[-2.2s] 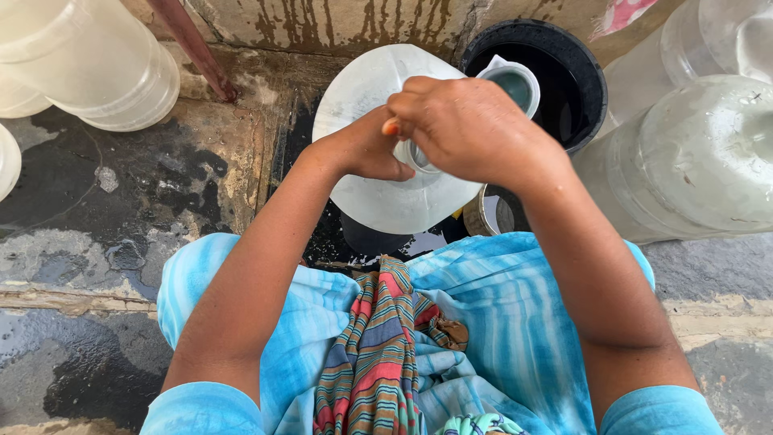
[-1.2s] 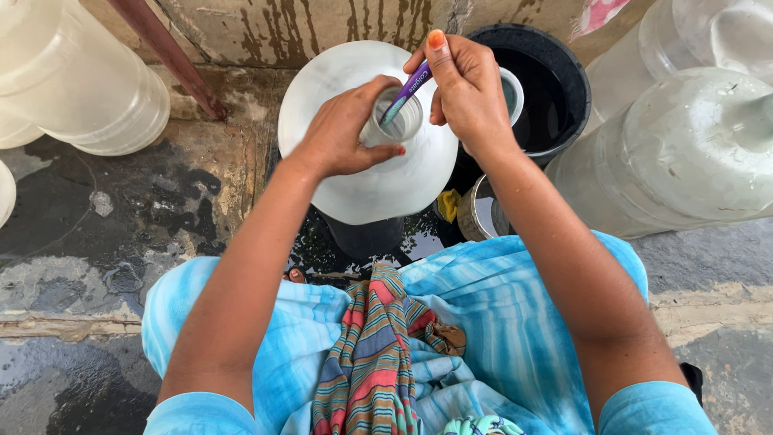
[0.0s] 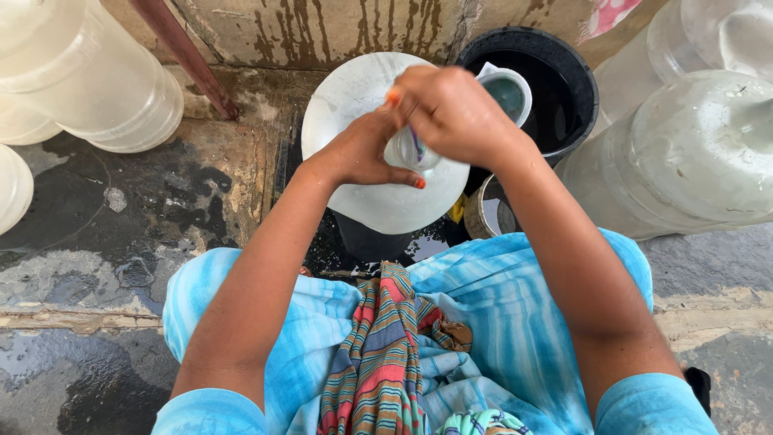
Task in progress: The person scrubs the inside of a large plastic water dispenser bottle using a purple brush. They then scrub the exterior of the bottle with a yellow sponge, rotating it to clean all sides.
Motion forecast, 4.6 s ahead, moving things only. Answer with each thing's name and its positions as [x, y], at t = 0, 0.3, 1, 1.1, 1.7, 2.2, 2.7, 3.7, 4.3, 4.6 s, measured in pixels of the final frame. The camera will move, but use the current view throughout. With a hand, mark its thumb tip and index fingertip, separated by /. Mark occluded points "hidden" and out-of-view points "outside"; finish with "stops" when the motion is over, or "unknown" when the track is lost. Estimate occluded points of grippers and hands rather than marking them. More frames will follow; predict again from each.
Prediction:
large translucent water bottle: [384, 145] [381, 135] [387, 150] [390, 149] [382, 148] [380, 149] [377, 146] [373, 162] [378, 180] [377, 174]
purple toothbrush: [415, 140] [429, 100] [423, 143] [415, 150] [411, 139] [410, 148] [413, 142] [418, 151] [412, 177] [436, 173]
left hand: [423, 189]/[422, 113] [420, 153]/[406, 88] [399, 186]/[408, 143] [402, 186]/[411, 140] [400, 181]/[419, 128] [399, 177]/[420, 129] [395, 170]/[424, 106] [413, 172]/[412, 118] [418, 191]/[422, 135] [414, 188]/[415, 142]
right hand: [404, 110]/[407, 119] [453, 42]/[433, 85] [408, 124]/[410, 130] [408, 135]/[408, 128] [398, 97]/[408, 124] [402, 112]/[409, 132] [400, 110]/[415, 133] [420, 136]/[419, 127] [412, 148]/[416, 147] [456, 148]/[452, 153]

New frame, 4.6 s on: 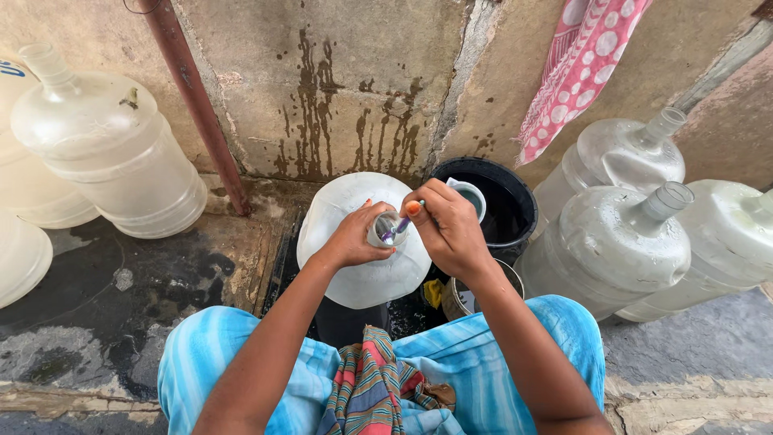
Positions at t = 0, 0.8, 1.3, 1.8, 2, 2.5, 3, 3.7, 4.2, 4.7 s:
left hand: [392, 252]/[393, 217] [400, 258]/[407, 215] [398, 253]/[399, 219] [402, 252]/[401, 207] [410, 244]/[397, 202] [401, 257]/[406, 214] [404, 256]/[411, 217] stops
right hand: [413, 208]/[412, 214] [396, 206]/[404, 212] [404, 207]/[408, 210] [402, 212]/[404, 214] [428, 202]/[424, 206] [423, 197]/[416, 208] [410, 205]/[410, 217] [436, 202]/[432, 209] [425, 202]/[423, 214] [411, 209]/[414, 220]

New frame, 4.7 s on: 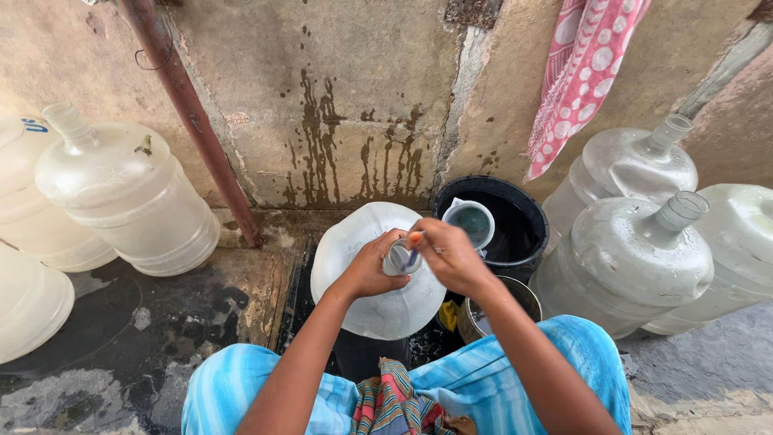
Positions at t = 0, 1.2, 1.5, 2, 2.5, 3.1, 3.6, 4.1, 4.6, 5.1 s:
purple toothbrush: [413, 255] [416, 258] [414, 261] [418, 261] [419, 258] [413, 268] [405, 256] [428, 246] [425, 248] [418, 246]
left hand: [407, 280]/[411, 243] [419, 275]/[409, 233] [408, 292]/[414, 241] [421, 283]/[413, 239] [402, 286]/[409, 244] [394, 295]/[418, 256] [415, 277]/[411, 240] [407, 289]/[417, 249] [404, 282]/[414, 243] [410, 271]/[403, 227]
right hand: [410, 234]/[414, 244] [415, 240]/[420, 243] [419, 247]/[418, 246] [423, 242]/[427, 247] [432, 235]/[432, 246] [415, 246]/[419, 255] [405, 236]/[411, 245] [445, 213]/[442, 228] [440, 216]/[440, 232] [431, 218]/[431, 231]

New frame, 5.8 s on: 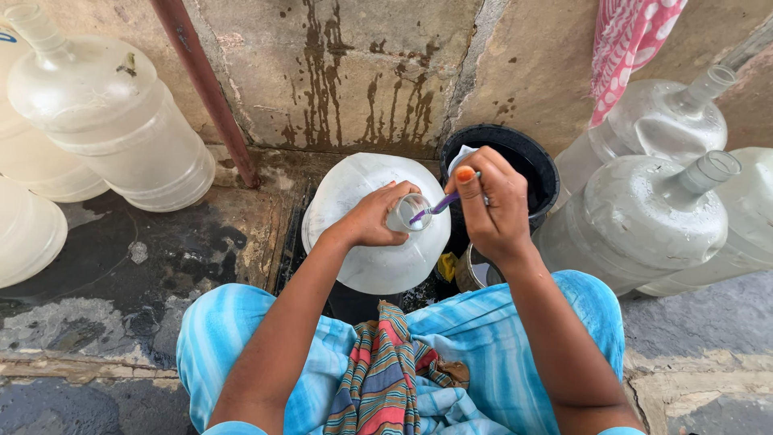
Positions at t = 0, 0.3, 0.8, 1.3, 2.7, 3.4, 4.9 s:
large translucent water bottle: [376, 224] [373, 226] [373, 222] [379, 226] [367, 220] [359, 227] [375, 220]
purple toothbrush: [440, 205] [412, 215] [414, 211] [425, 208] [419, 201] [425, 205] [445, 200]
left hand: [405, 238]/[417, 199] [406, 242]/[421, 191] [419, 230]/[418, 185] [411, 245]/[426, 201] [415, 227]/[416, 184] [400, 238]/[419, 201] [414, 235]/[422, 196]
right hand: [461, 170]/[454, 188] [407, 182]/[412, 197] [412, 180]/[416, 196] [438, 175]/[438, 189] [423, 172]/[422, 190] [445, 172]/[441, 186] [475, 159]/[466, 175]

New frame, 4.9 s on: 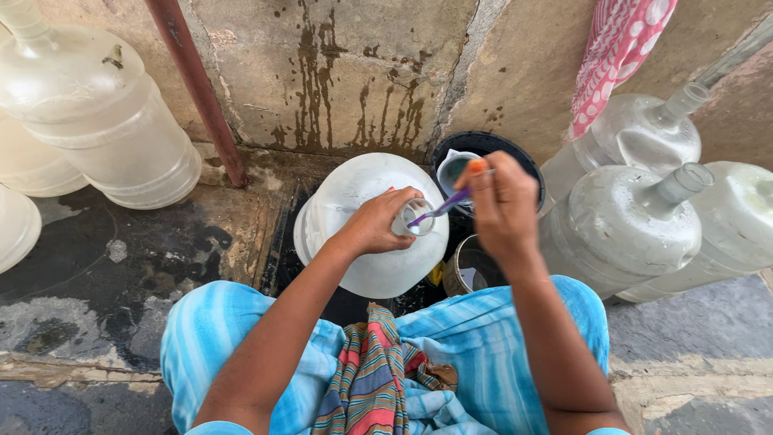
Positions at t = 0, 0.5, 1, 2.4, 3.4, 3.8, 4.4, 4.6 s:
purple toothbrush: [444, 205] [444, 202] [424, 202] [460, 195] [416, 211] [450, 207] [463, 206] [423, 208]
left hand: [411, 240]/[420, 201] [411, 233]/[416, 196] [421, 231]/[409, 182] stops
right hand: [474, 166]/[466, 182] [476, 162]/[463, 184] [442, 167]/[438, 184] [500, 154]/[484, 173] [418, 180]/[418, 196] [489, 168]/[474, 188] [499, 169]/[486, 188] [434, 179]/[433, 192]

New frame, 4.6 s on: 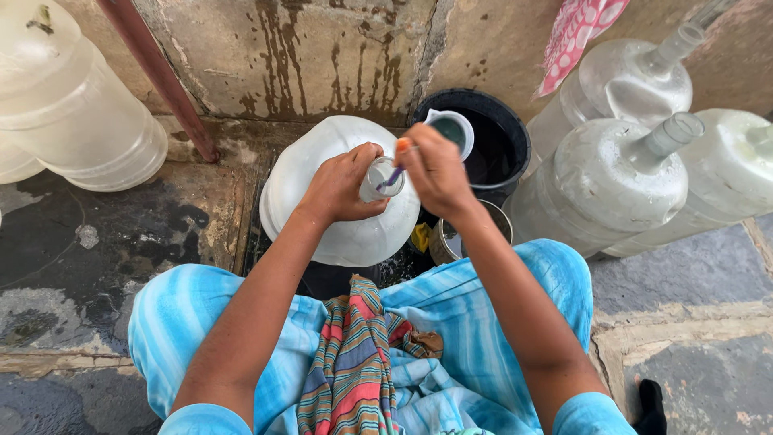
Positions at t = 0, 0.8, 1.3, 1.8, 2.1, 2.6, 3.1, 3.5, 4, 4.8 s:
large translucent water bottle: [342, 192] [348, 189] [343, 175] [349, 182] [346, 181] [347, 181] [344, 186] [341, 197] [336, 199] [331, 194]
purple toothbrush: [394, 176] [390, 176] [379, 161] [390, 165] [385, 166] [381, 170] [381, 177] [411, 172] [388, 181] [392, 172]
left hand: [384, 201]/[378, 153] [383, 206]/[384, 161] [390, 186]/[365, 133] [369, 206]/[379, 157] [369, 204]/[375, 154] [369, 204]/[373, 154] [391, 207]/[367, 144] [384, 213]/[388, 164] [368, 220]/[383, 174] [364, 216]/[377, 172]
right hand: [403, 143]/[404, 158] [395, 146]/[395, 154] [376, 143]/[379, 151] [409, 124]/[408, 139] [395, 126]/[392, 133] [378, 135]/[382, 145] [378, 143]/[382, 154] [438, 121]/[429, 144] [416, 129]/[410, 143] [416, 118]/[414, 137]

